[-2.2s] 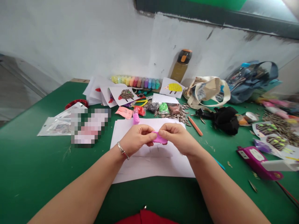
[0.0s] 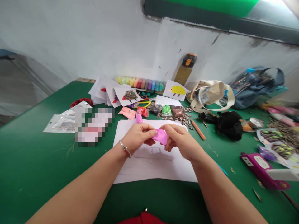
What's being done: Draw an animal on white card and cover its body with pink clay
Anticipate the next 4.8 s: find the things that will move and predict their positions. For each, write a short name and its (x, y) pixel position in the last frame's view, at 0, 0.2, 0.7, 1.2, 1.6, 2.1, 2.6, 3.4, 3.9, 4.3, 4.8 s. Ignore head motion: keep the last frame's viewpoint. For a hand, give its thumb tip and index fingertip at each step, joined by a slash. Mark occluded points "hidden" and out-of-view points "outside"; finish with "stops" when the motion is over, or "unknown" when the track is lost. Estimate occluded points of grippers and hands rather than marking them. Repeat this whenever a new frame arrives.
flattened piece of pink clay: (161, 136) (158, 132) (158, 132) (158, 130) (159, 132) (160, 136) (161, 137) (158, 131) (159, 132) (162, 134) (160, 130)
left hand: (161, 132)/(157, 135) (160, 125)/(156, 135) (161, 129)/(157, 133) (160, 128)/(156, 132) (161, 127)/(157, 134) (163, 131)/(158, 136) (165, 132)/(161, 136) (163, 135)/(162, 129) (162, 134)/(163, 129) (164, 132)/(164, 132) (160, 133)/(159, 125)
right hand: (163, 127)/(160, 135) (160, 132)/(161, 139) (161, 132)/(160, 137) (162, 137)/(159, 140) (161, 130)/(160, 134) (161, 131)/(158, 128) (162, 130)/(161, 134) (160, 133)/(160, 135) (163, 132)/(159, 133) (161, 134)/(163, 138) (160, 134)/(158, 131)

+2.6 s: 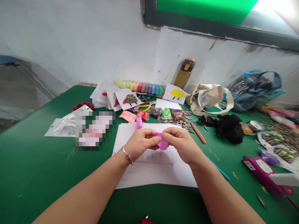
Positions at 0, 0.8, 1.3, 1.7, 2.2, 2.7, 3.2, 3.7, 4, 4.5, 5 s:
flattened piece of pink clay: (162, 141) (159, 135) (160, 135) (162, 137) (160, 134) (162, 135) (162, 138) (162, 138) (161, 135) stops
left hand: (165, 136)/(162, 140) (163, 138)/(163, 133) (162, 138)/(163, 133) (164, 135)/(165, 136) (160, 137)/(160, 129) (163, 138)/(162, 139) (161, 137)/(161, 140) (163, 137)/(161, 141) (163, 137)/(159, 139) (164, 138)/(160, 140) (165, 140)/(161, 142)
right hand: (162, 134)/(162, 137) (161, 137)/(160, 139) (163, 136)/(160, 137) (162, 138)/(163, 141) (160, 138)/(158, 135) (161, 139)/(161, 139) (162, 137)/(162, 140) (162, 135)/(165, 141) (165, 134)/(160, 130) stops

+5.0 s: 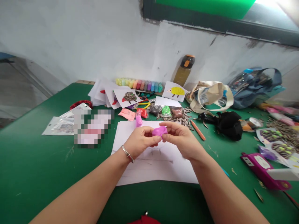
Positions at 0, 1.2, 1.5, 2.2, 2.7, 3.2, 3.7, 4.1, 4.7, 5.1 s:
flattened piece of pink clay: (160, 131) (160, 134) (158, 134) (159, 131) (158, 131) (157, 132) (161, 138) stops
left hand: (165, 137)/(160, 139) (166, 138)/(162, 137) (165, 139)/(159, 139) (160, 130)/(158, 132) (161, 133)/(156, 132) (160, 134)/(157, 132) (165, 133)/(158, 140) (162, 128)/(159, 140) (162, 133)/(160, 129) (160, 131)/(158, 131)
right hand: (162, 136)/(160, 125) (163, 132)/(165, 139) (163, 130)/(160, 130) (163, 130)/(160, 132) (162, 131)/(160, 133) (162, 132)/(159, 129) (162, 131)/(161, 136) (162, 130)/(160, 134) (160, 136)/(160, 137) (160, 134)/(160, 135)

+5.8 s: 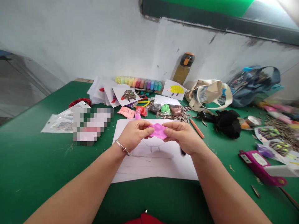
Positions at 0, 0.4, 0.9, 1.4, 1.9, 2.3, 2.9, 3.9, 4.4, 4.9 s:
flattened piece of pink clay: (158, 131) (159, 134) (160, 134) (158, 133) (155, 139) (155, 140) stops
left hand: (156, 129)/(155, 130) (159, 132)/(157, 132) (159, 131)/(157, 132) (155, 130)/(154, 134) (152, 135)/(149, 142) (150, 136)/(149, 143) (146, 132)/(144, 136) stops
right hand: (164, 130)/(160, 127) (163, 129)/(162, 132) (164, 129)/(166, 132) (161, 129)/(163, 132) (161, 134)/(159, 137) stops

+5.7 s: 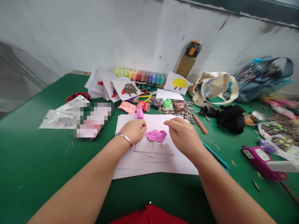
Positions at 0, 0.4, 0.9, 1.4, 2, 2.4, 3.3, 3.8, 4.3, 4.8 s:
left hand: (144, 128)/(145, 130) (149, 131)/(145, 131) stops
right hand: (171, 127)/(162, 125) (170, 134)/(162, 133) (169, 135)/(161, 132) (172, 138)/(160, 133) (170, 137)/(158, 130) (168, 138)/(155, 132) (169, 138)/(156, 133) (171, 137)/(159, 132) (173, 136)/(161, 132) (171, 137)/(159, 133)

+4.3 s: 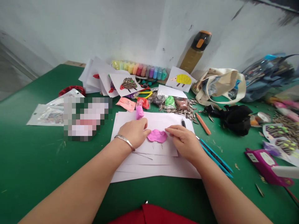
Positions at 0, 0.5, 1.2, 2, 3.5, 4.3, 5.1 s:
left hand: (148, 130)/(144, 130) (148, 130)/(144, 131) (148, 130)/(144, 131) (148, 130)/(144, 131) (148, 129)/(145, 130) (144, 127)/(145, 130) (143, 126)/(145, 130)
right hand: (174, 136)/(162, 132) (172, 138)/(159, 133) (170, 137)/(157, 130) (167, 138)/(155, 132) (168, 143)/(152, 137) (160, 144)/(147, 138) (159, 140)/(146, 135)

